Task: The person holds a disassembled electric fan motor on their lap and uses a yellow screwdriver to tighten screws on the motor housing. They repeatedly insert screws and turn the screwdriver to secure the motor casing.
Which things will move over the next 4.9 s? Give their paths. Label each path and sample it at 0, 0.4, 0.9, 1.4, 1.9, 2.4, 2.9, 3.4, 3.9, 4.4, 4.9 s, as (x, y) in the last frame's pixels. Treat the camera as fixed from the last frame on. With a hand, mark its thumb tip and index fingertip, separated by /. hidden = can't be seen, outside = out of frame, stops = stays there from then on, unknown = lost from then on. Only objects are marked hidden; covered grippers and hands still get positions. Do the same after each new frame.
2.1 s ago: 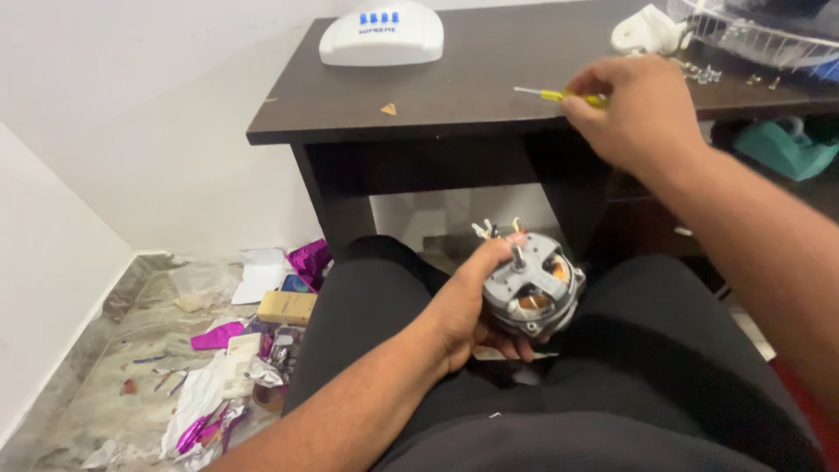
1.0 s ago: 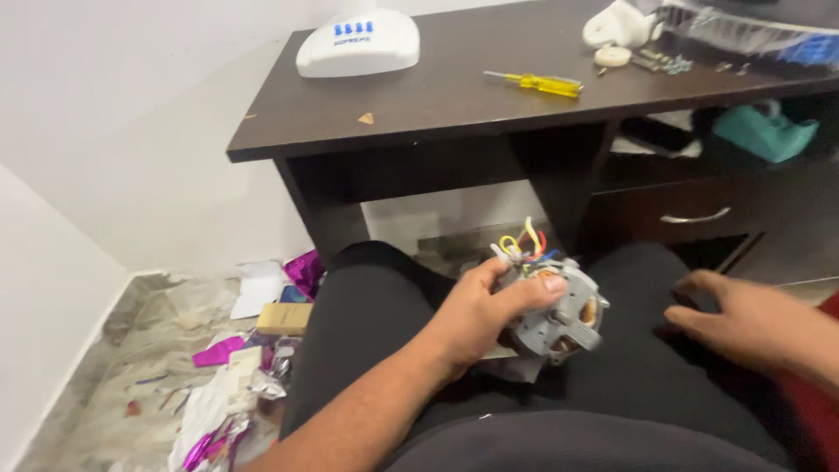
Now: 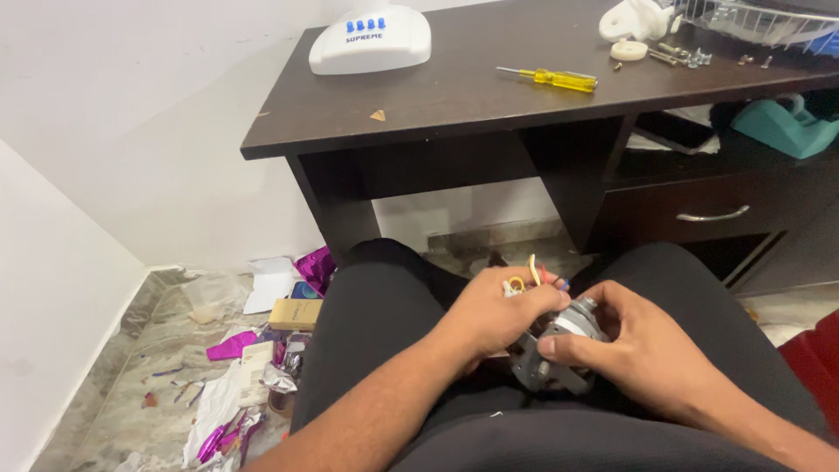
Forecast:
grey metal fan motor with wires: (556, 346) (559, 330) (575, 317) (586, 307) (590, 303) (566, 257) (502, 243) (509, 239) (507, 235) (498, 226) (501, 240)
left hand: (561, 297)/(566, 304) (489, 236)/(495, 244) (516, 272)/(516, 314) (550, 247)/(524, 177) (588, 273)/(558, 252) (585, 259)/(592, 255) (502, 224)/(525, 238) (522, 236)/(529, 232) (518, 234)/(524, 224) (512, 242)/(507, 208) (517, 258)/(516, 223)
right hand: (547, 343)/(579, 320) (560, 309)/(578, 318) (591, 285)/(580, 307) (604, 275)/(578, 297) (609, 263)/(580, 291) (599, 233)/(569, 260) (694, 66)/(698, 71) (657, 57)/(672, 47) (678, 69)/(687, 63) (691, 60)/(712, 74) (588, 187)/(595, 185)

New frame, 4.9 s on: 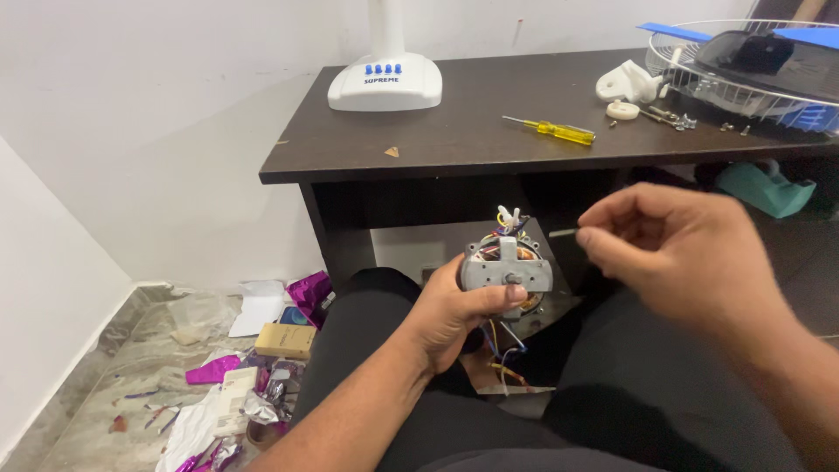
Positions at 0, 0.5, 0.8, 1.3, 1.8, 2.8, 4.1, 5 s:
grey metal fan motor with wires: (505, 277) (508, 278) (506, 279) (506, 280) (509, 280) (525, 294) (518, 315) (520, 320)
long metal screw: (565, 233) (549, 250) (546, 250) (545, 255) (547, 258) hidden hidden hidden
left hand: (520, 295)/(518, 262) (525, 300)/(519, 266) (526, 301)/(517, 269) (530, 303)/(518, 273) (532, 304)/(518, 273) (539, 320)/(533, 284) (501, 265)/(535, 289) (508, 268)/(533, 299)
right hand: (587, 235)/(593, 233) (569, 256)/(569, 244) (566, 259)/(567, 246) (556, 259)/(563, 251) (558, 266)/(562, 259) (581, 269)/(546, 277) (565, 294)/(551, 314) (558, 300)/(550, 321)

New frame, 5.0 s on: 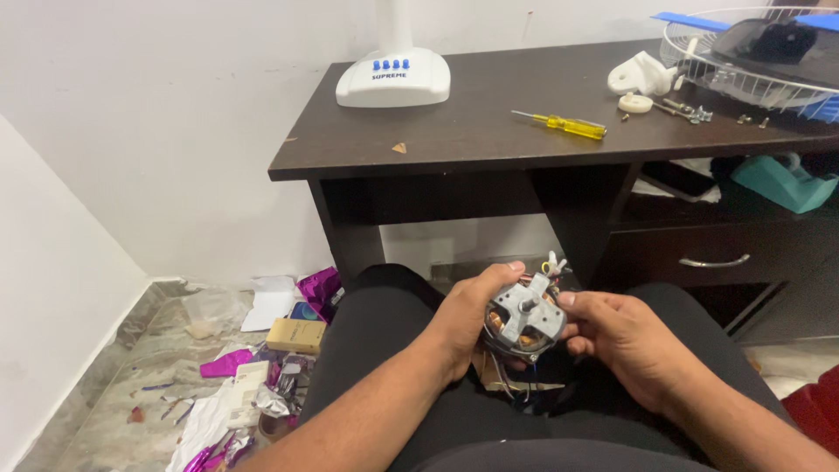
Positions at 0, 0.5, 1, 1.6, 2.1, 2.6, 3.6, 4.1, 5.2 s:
grey metal fan motor with wires: (526, 317) (520, 318) (509, 305) (530, 350) (546, 384) (550, 386) (550, 383) (543, 358) (477, 286)
yellow screwdriver: (564, 125) (564, 125) (564, 125) (589, 123) (702, 328) (664, 332) (648, 335) (649, 341) (563, 283)
left hand: (512, 266)/(538, 296) (509, 260)/(539, 300) (500, 255)/(531, 292) (539, 292)/(557, 346) (570, 332)/(570, 379) (572, 333)/(576, 374) (570, 324)/(571, 375) (560, 324)/(545, 349) (497, 280)/(475, 264)
right hand: (564, 297)/(556, 319) (563, 294)/(551, 319) (616, 139)/(610, 143) (606, 140)/(627, 135) (706, 322)/(703, 305) (669, 342)/(668, 280) (662, 330)/(656, 282) (659, 327)/(679, 326) (557, 286)/(573, 278)

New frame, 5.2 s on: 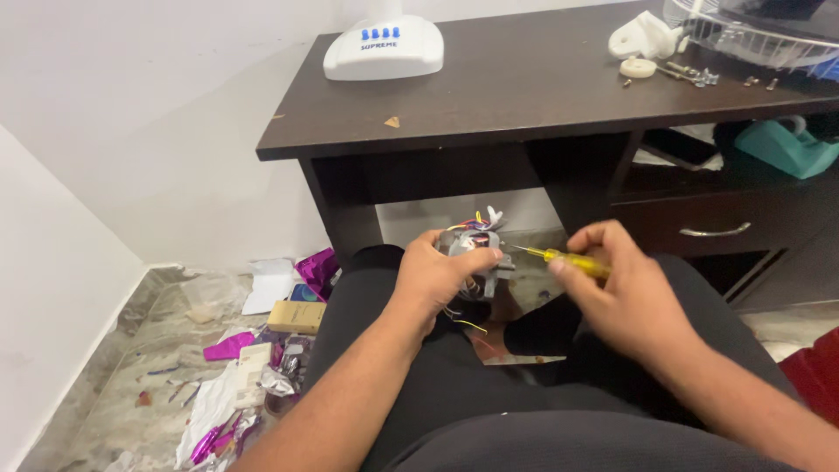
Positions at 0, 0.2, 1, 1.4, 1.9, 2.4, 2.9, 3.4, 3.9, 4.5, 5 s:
grey metal fan motor with wires: (475, 266) (474, 266) (478, 276) (480, 270) (485, 273) (484, 273) (485, 278) (486, 286) (515, 320) (554, 354) (550, 363)
yellow screwdriver: (564, 260) (561, 264) (568, 269) (567, 266) (572, 276) (577, 276) (576, 271) (577, 280) (599, 328) (661, 346) (653, 353)
left hand: (494, 259)/(472, 243) (495, 262)/(471, 239) (506, 276)/(452, 229) (509, 273)/(463, 226) (513, 284)/(468, 229) (513, 275)/(491, 246) (507, 272)/(481, 239) (507, 285)/(473, 241) (530, 320)/(505, 276) (573, 345)/(560, 345) (568, 348)/(548, 359)
right hand: (557, 263)/(573, 254) (560, 275)/(567, 263) (574, 267)/(588, 263) (577, 266)/(584, 269) (576, 265)/(587, 278) (579, 282)/(591, 265) (571, 278)/(585, 260) (570, 284)/(581, 269) (601, 335)/(623, 324) (648, 354)/(665, 336) (644, 361)/(658, 347)

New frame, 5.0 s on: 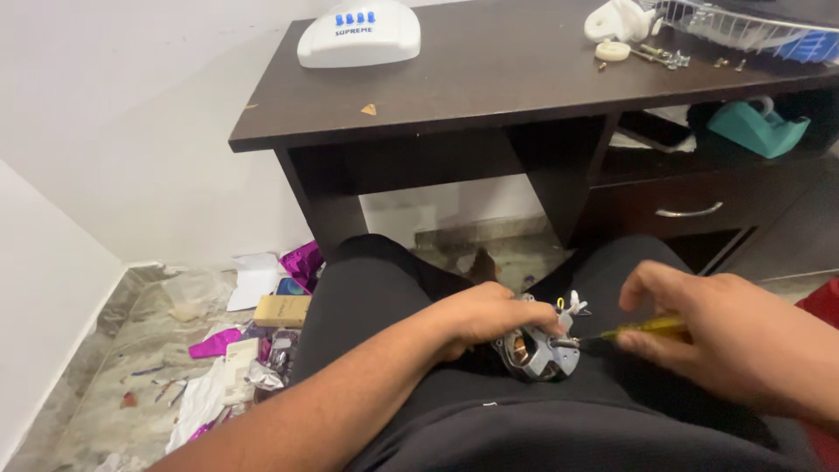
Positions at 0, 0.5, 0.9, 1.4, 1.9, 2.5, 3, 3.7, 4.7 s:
grey metal fan motor with wires: (537, 344) (529, 332) (514, 302) (538, 343) (551, 342) (549, 349) stops
yellow screwdriver: (638, 329) (613, 280) (615, 198) (623, 246) (615, 261) (627, 279) (627, 283) (630, 280) (637, 286)
left hand: (554, 327)/(537, 340) (543, 302)/(537, 323) (500, 251)/(546, 290) (539, 285)/(569, 319) (552, 287)/(567, 321) (554, 293)/(571, 332) (552, 292)/(569, 330) (556, 293)/(573, 332) (558, 299)/(572, 338)
right hand: (630, 338)/(643, 323) (599, 245)/(620, 256) (626, 150)/(608, 144) (646, 197)/(592, 177) (622, 236)/(591, 189) (655, 244)/(621, 207) (635, 237)/(619, 212) (677, 236)/(625, 220) (627, 270)/(623, 231)

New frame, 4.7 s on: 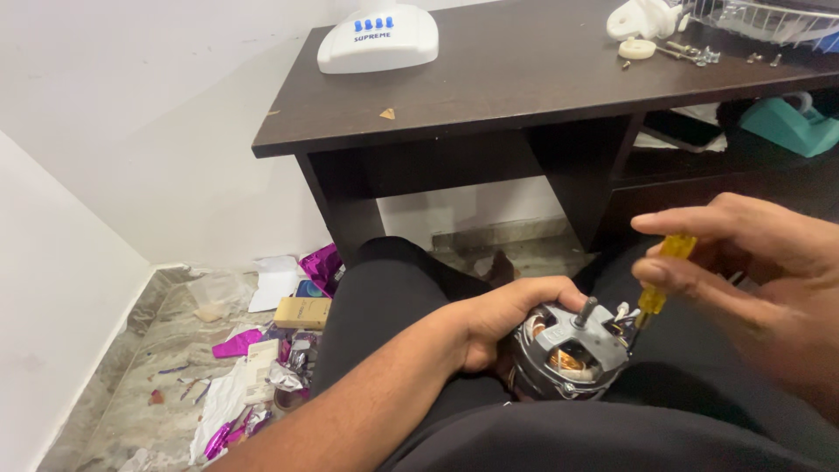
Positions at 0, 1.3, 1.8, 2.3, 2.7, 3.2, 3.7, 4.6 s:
yellow screwdriver: (658, 286) (668, 287) (671, 293) (682, 293) (668, 301) (677, 293) (666, 292) (706, 316)
left hand: (576, 298)/(589, 338) (583, 299)/(591, 339) (587, 302)/(594, 344) (586, 300)/(592, 345) (584, 299)/(593, 344) (584, 299)/(593, 343) (585, 299)/(591, 344) (599, 300)/(599, 349)
right hand: (647, 270)/(643, 230) (666, 274)/(657, 230) (689, 282)/(662, 246) (669, 280)/(675, 238) (700, 279)/(658, 251) (671, 286)/(677, 243) (686, 289)/(651, 257) (722, 329)/(718, 312)

